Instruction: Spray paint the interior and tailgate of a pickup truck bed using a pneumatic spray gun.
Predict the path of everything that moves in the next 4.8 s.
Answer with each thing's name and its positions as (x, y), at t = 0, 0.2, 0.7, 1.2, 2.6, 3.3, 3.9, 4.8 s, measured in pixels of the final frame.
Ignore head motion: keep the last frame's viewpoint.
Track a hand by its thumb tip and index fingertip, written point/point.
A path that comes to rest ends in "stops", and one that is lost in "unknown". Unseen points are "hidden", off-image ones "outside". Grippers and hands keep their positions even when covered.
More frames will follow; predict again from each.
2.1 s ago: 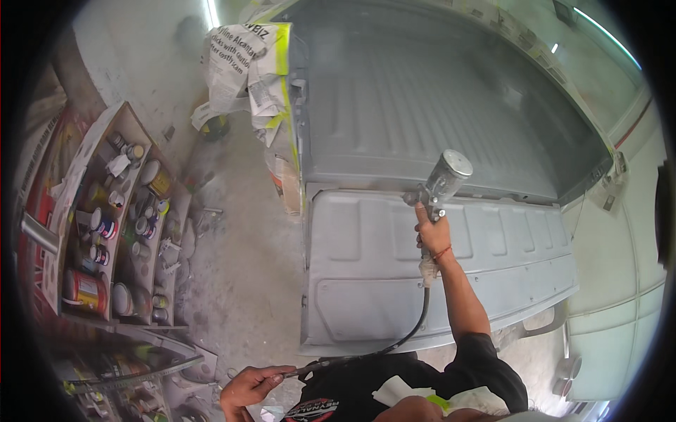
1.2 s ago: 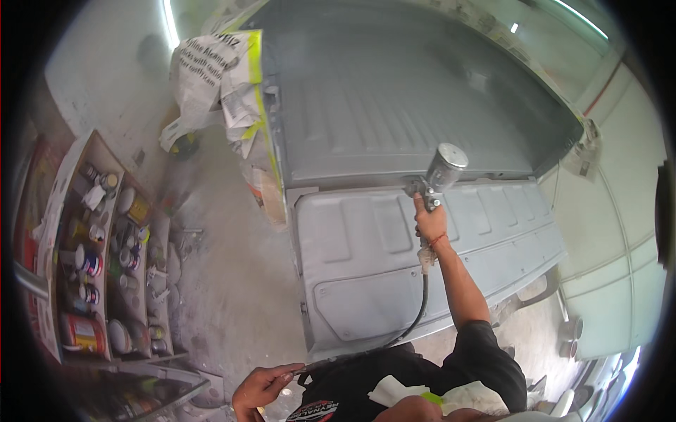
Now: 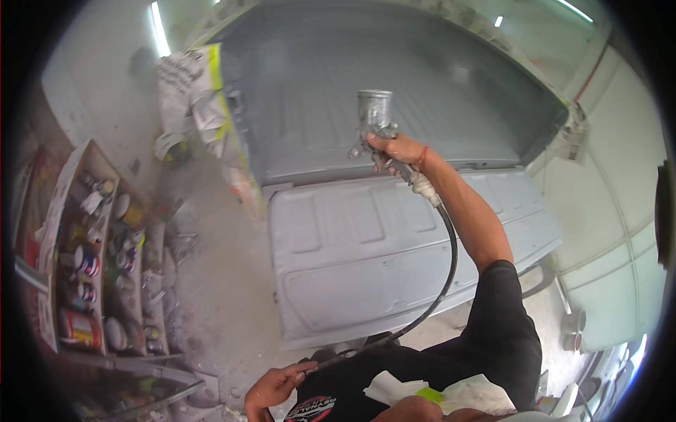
metal spray gun with paint cup: (378, 137) (421, 132) (481, 137) (458, 124) (447, 122) (513, 130) (490, 127) (419, 122)
black air hose: (420, 318) (457, 292) (508, 229) (503, 211) (500, 215) (548, 225) (538, 217) (507, 224)
left hand: (304, 375)/(313, 364) (348, 355)/(356, 343) (464, 282)/(460, 274) (480, 262)/(472, 258) (478, 275)/(470, 272) (508, 257)/(507, 249) (499, 248)/(499, 240) (489, 244)/(486, 241)
right hand: (369, 134)/(369, 150) (407, 134)/(409, 146) (486, 138)/(482, 148) (465, 126)/(464, 137) (454, 125)/(456, 135) (514, 135)/(519, 137) (493, 132)/(501, 138) (424, 128)/(414, 131)

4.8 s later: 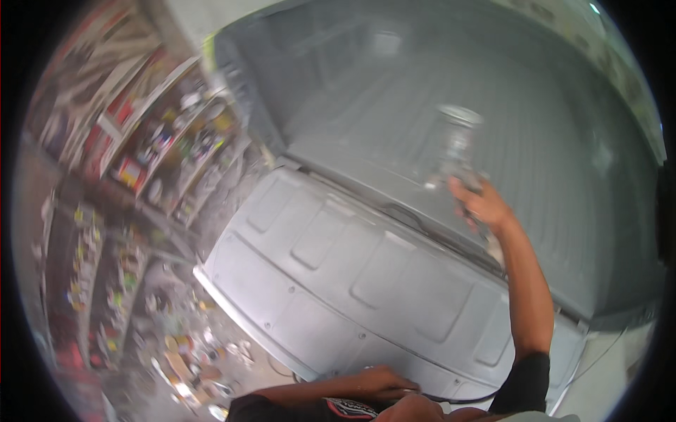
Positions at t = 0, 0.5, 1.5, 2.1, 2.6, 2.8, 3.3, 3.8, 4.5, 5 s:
metal spray gun with paint cup: (456, 167) (475, 312) (188, 278) (168, 230) (190, 209) (206, 187) (170, 207) (217, 155) (202, 158) (147, 213)
black air hose: (465, 401) (262, 404) (228, 299) (236, 205) (240, 201) (249, 192) (241, 188) (255, 169) (247, 179) (233, 189)
left hand: (410, 395)/(420, 388) (215, 375)/(224, 373) (214, 240)/(217, 238) (248, 161)/(250, 161) (251, 168)/(257, 168) (258, 164)/(264, 165) (266, 157)/(272, 160) (265, 150)/(270, 152) (268, 144)/(275, 147) (266, 151)/(273, 155)
right hand: (447, 178)/(449, 178) (475, 312)/(469, 308) (182, 269)/(199, 274) (176, 217)/(185, 218) (193, 193)/(195, 198) (206, 172)/(208, 177) (182, 194)/(183, 196) (217, 139)/(214, 149) (204, 141)/(208, 154) (156, 202)/(165, 204)

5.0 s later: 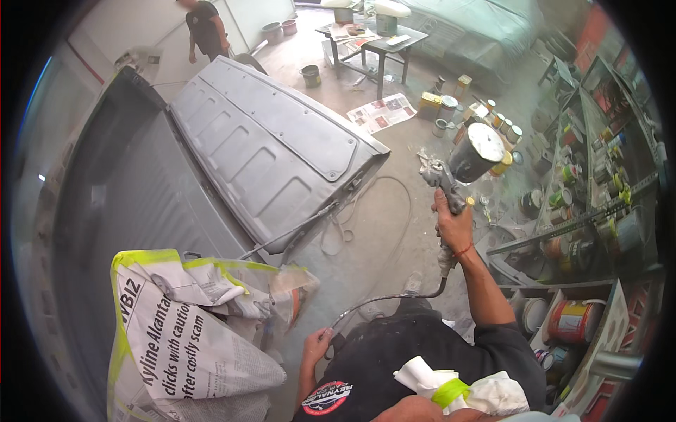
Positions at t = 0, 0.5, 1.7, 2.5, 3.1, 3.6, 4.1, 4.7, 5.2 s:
metal spray gun with paint cup: (452, 177) (440, 172) (397, 137) (223, 86) (247, 72) (263, 63) (298, 36) (331, 52) (318, 54)
black air hose: (391, 296) (423, 279) (444, 233) (373, 140) (382, 110) (355, 127) (355, 52) (385, 61) (387, 62)
left hand: (330, 331)/(328, 331) (362, 312)/(359, 313) (407, 279)/(404, 282) (422, 243)/(419, 241) (457, 176)/(452, 176) (417, 167)/(420, 167) (339, 74)/(329, 80) (401, 118)/(396, 127) (395, 122)/(390, 132)
right hand: (436, 193)/(436, 207) (442, 193)/(444, 208) (410, 156)/(414, 162) (226, 102)/(244, 98) (251, 86)/(262, 89) (269, 62)/(274, 74) (309, 38)/(312, 43) (345, 49)/(348, 54) (332, 56)/(337, 61)

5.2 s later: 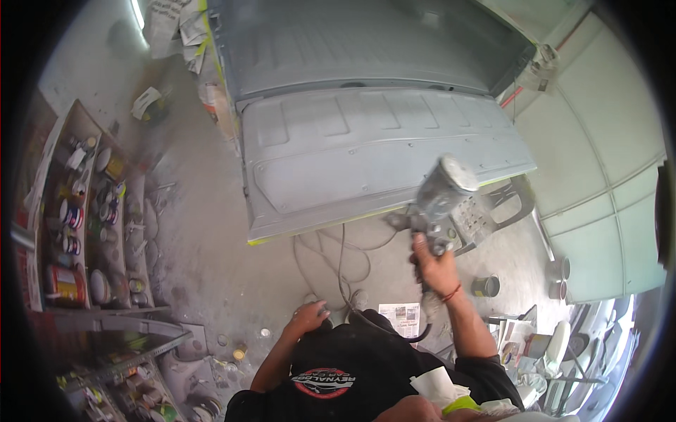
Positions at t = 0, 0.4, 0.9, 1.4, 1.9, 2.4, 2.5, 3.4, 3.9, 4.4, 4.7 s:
metal spray gun with paint cup: (430, 218) (503, 216) (374, 204) (502, 193) (370, 166) (500, 171) (498, 170) (424, 175) (475, 161) (381, 120) (351, 117)
black air hose: (370, 323) (414, 279) (349, 306) (411, 268) (367, 304) (410, 255) (411, 258) (371, 289) (395, 273) (385, 240) (396, 214)
left hand: (328, 314)/(324, 302) (321, 308)/(318, 298) (301, 316)/(296, 310) (274, 339)/(270, 338) (274, 304)/(275, 309) (276, 326)/(272, 325) (278, 315)/(278, 316) (283, 327)/(279, 327) (282, 310)/(279, 310) (321, 284)/(316, 284) (352, 280)/(347, 281)
right hand: (416, 237)/(413, 249) (489, 223)/(484, 239) (372, 224)/(368, 245) (486, 191)/(485, 203) (360, 183)/(355, 205) (479, 169)/(476, 184) (479, 168)/(476, 183) (418, 181)/(412, 198) (473, 161)/(460, 171) (376, 114)/(366, 132) (344, 115)/(339, 133)

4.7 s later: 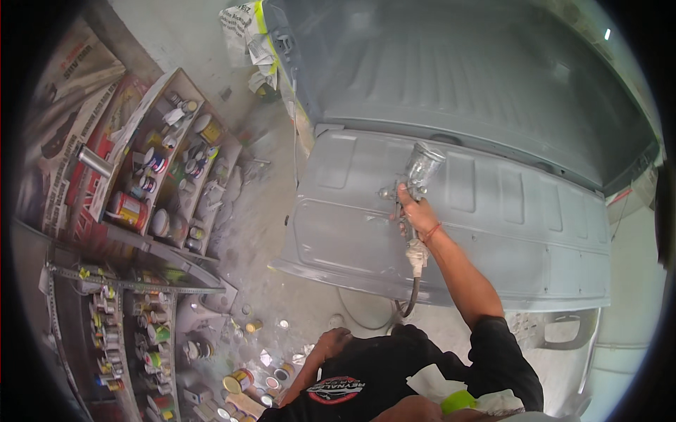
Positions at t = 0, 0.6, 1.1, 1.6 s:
metal spray gun with paint cup: (411, 187) (368, 178) (336, 180) (521, 265)
black air hose: (406, 312) (378, 295) (338, 300) (394, 349)
left hand: (351, 336)/(349, 333) (340, 340)/(336, 336) (306, 314)/(303, 311) (308, 312)/(307, 317)
right hand: (400, 184)/(394, 199) (352, 175)/(349, 192) (322, 178)/(325, 194) (507, 267)/(494, 284)

